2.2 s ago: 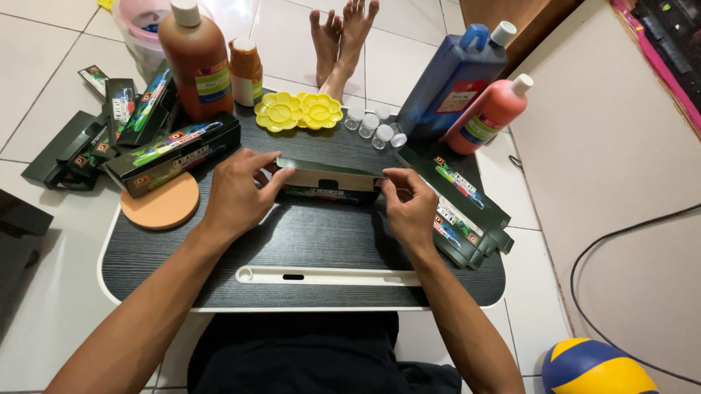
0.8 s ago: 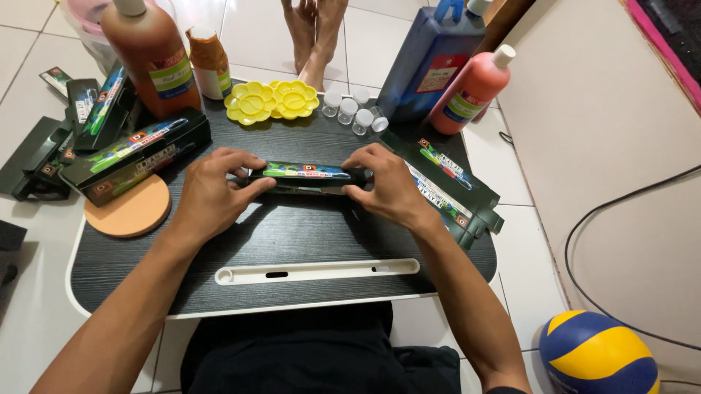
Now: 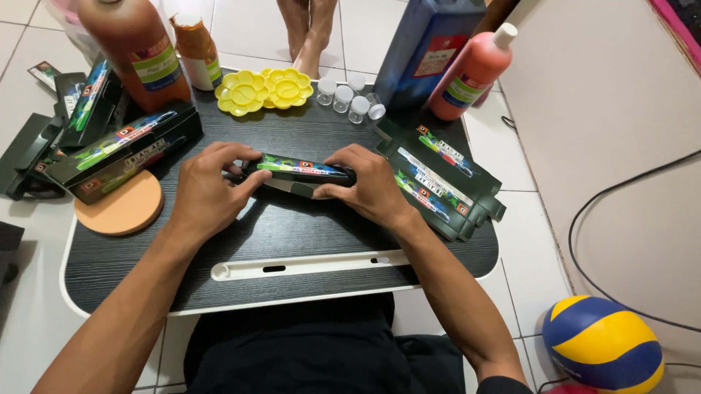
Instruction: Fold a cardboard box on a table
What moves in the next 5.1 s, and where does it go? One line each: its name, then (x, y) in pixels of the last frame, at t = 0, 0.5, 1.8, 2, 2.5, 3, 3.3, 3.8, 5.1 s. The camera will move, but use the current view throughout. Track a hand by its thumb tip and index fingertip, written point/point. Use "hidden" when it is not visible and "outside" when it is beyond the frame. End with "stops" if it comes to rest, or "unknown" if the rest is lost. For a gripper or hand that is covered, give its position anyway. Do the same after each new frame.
assembled dark green printed box: (299, 175) (304, 169) (301, 169) (304, 168) (299, 161) (301, 161) (304, 165) (304, 165) hidden
left hand: (265, 173)/(256, 153) (266, 171)/(256, 155) (273, 184)/(260, 157) (299, 184)/(299, 158) (304, 170)/(281, 172) (298, 177)/(289, 172) (287, 175)/(278, 149) (273, 176)/(266, 149) unknown
right hand: (314, 192)/(326, 162) (334, 178)/(336, 150) (348, 178)/(346, 165) (342, 179)/(344, 161) (344, 176)/(344, 159) (345, 176)/(345, 161) (345, 176)/(344, 162) (345, 174)/(348, 149) (342, 181)/(346, 169)

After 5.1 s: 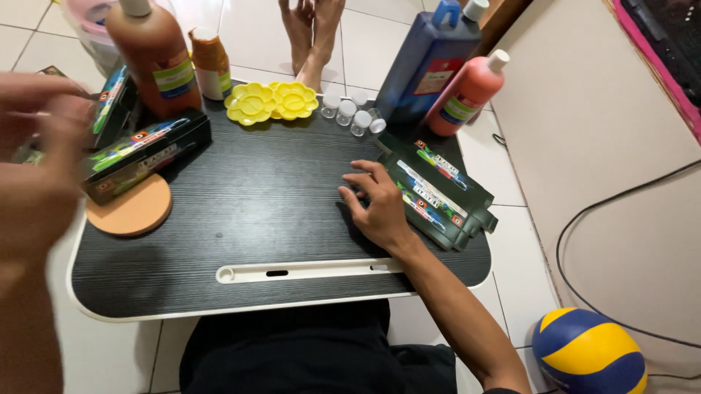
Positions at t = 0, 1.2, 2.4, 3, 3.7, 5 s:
flat green and white cardboard box blank: (434, 192) (428, 181) (428, 180) (430, 182) (474, 150) (292, 160)
right hand: (340, 190)/(344, 179) (405, 189)/(400, 188) (406, 197)/(403, 195) (411, 198)/(411, 199) (500, 165)/(498, 166) (331, 188)/(338, 182)

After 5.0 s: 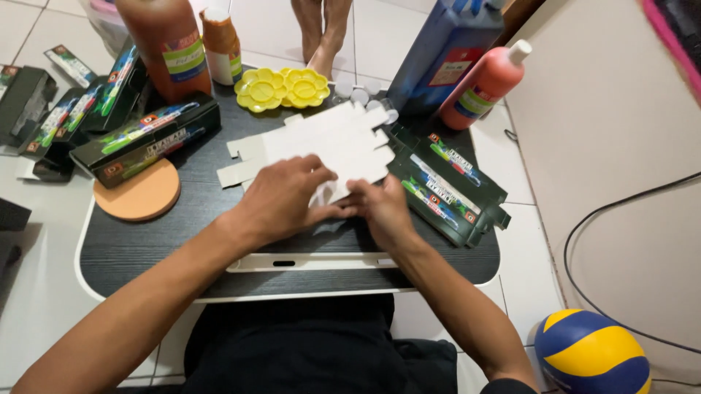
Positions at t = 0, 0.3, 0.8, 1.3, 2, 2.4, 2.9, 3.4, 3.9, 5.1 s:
flat green and white cardboard box blank: (312, 151) (300, 162) (291, 151) (295, 149) (298, 149) (298, 150) (292, 151) (299, 153) (306, 151) (307, 156)
left hand: (340, 212)/(333, 179) (311, 218)/(314, 203) (304, 199)/(301, 196) (297, 194)/(299, 187) (301, 192)/(296, 187) (302, 191)/(296, 189) (308, 183)/(305, 185) (301, 181)/(299, 182) (301, 186)/(299, 173) (294, 182)/(283, 181)
right hand: (349, 181)/(355, 175) (338, 204)/(344, 210) (336, 192)/(340, 188) (336, 186)/(338, 183) (332, 190)/(336, 188) (326, 190)/(326, 184) (321, 185)/(325, 179) (325, 182)/(333, 185) (339, 181)/(343, 184) (342, 189)/(347, 186)

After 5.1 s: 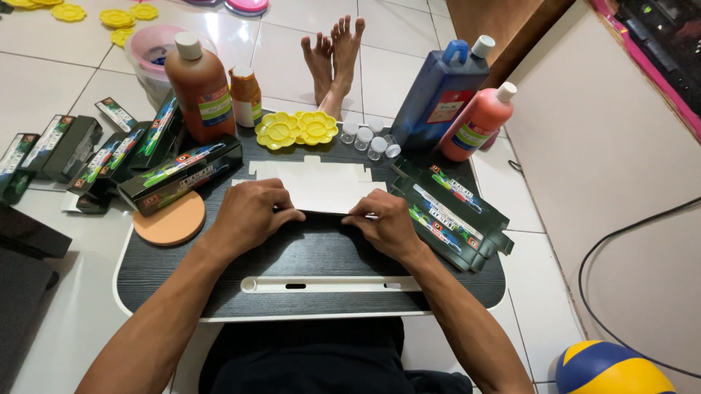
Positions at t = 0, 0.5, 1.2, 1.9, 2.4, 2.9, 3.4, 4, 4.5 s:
left hand: (300, 212)/(290, 211) (298, 221)/(290, 207) (302, 230)/(292, 218) (308, 223)/(306, 212) (313, 211)/(304, 211) (302, 201)/(297, 204) (291, 199)/(289, 199) (285, 197)/(283, 192) (302, 196)/(293, 205)
right hand: (345, 217)/(350, 215) (346, 217)/(352, 215) (335, 224)/(340, 219) (328, 209)/(334, 199) (327, 207)/(328, 203) (329, 200)/(330, 201) (337, 196)/(334, 197) (337, 197)/(334, 197) (349, 197)/(347, 197)

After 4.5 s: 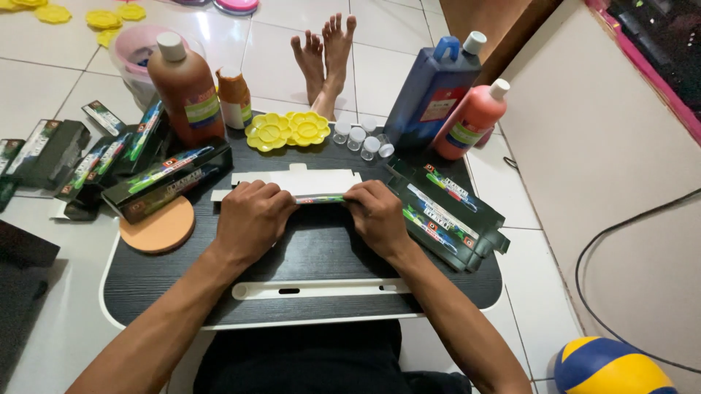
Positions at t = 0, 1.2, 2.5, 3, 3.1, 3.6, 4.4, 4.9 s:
flat green and white cardboard box blank: (298, 188) (305, 201) (311, 194) (311, 198) (310, 199) (314, 195) stops
left hand: (296, 197)/(287, 206) (296, 226)/(290, 187) (291, 212)/(268, 169) (309, 222)/(300, 206) (309, 219)/(301, 206) (313, 211)/(309, 207) (291, 195)/(291, 202) (285, 192)/(283, 201)
right hand: (343, 197)/(342, 198) (347, 208)/(335, 184) (333, 207)/(342, 163) (332, 207)/(340, 191) (331, 206)/(340, 191) (321, 203)/(328, 207) (330, 197)/(333, 198) (335, 193)/(337, 195)

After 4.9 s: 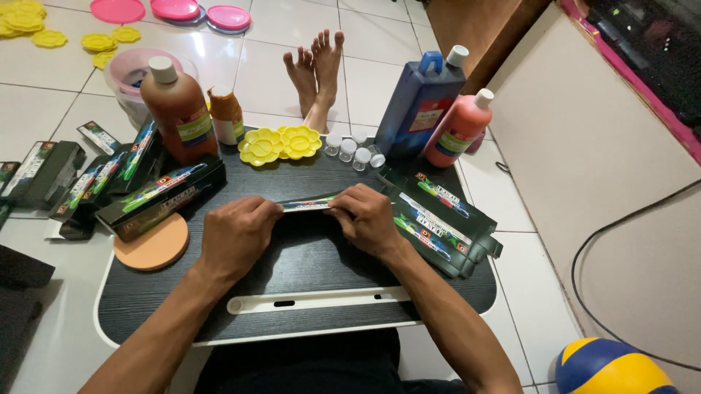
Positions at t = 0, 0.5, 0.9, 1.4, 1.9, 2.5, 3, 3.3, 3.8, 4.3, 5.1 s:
flat green and white cardboard box blank: (306, 204) (310, 201) (309, 199) (316, 166) (355, 177) (319, 210) (312, 213) (301, 217) (305, 202) stops
left hand: (278, 206)/(276, 215) (283, 208)/(282, 211) (280, 205)/(278, 216) (292, 225)/(288, 219) (299, 208)/(299, 201) (315, 230)/(294, 198) (304, 252)/(286, 196) (270, 203)/(270, 187) (305, 213)/(287, 180) (302, 236)/(299, 232) (298, 230)/(288, 220)
right hand: (328, 205)/(330, 208) (340, 198)/(347, 207) (337, 198)/(344, 209) (348, 187)/(348, 186) (309, 209)/(319, 179) (351, 190)/(352, 187) (344, 202)/(346, 205) (327, 234)/(335, 212) (341, 224)/(331, 218) (330, 232)/(331, 226) (324, 222)/(326, 212)

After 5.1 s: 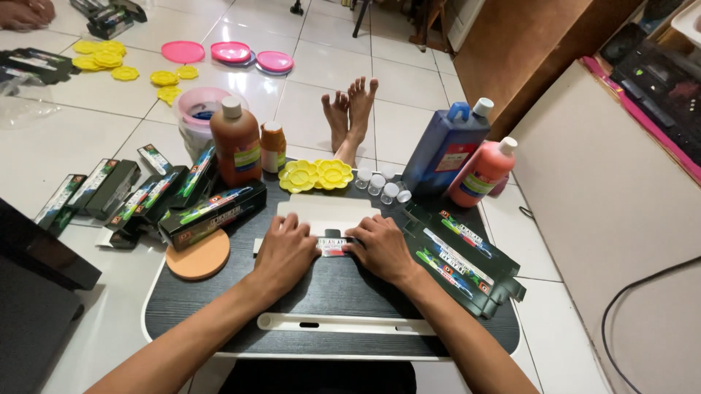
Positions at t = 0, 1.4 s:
left hand: (319, 252)/(311, 242) (309, 239)/(303, 236)
right hand: (344, 246)/(347, 236) (363, 231)/(364, 236)

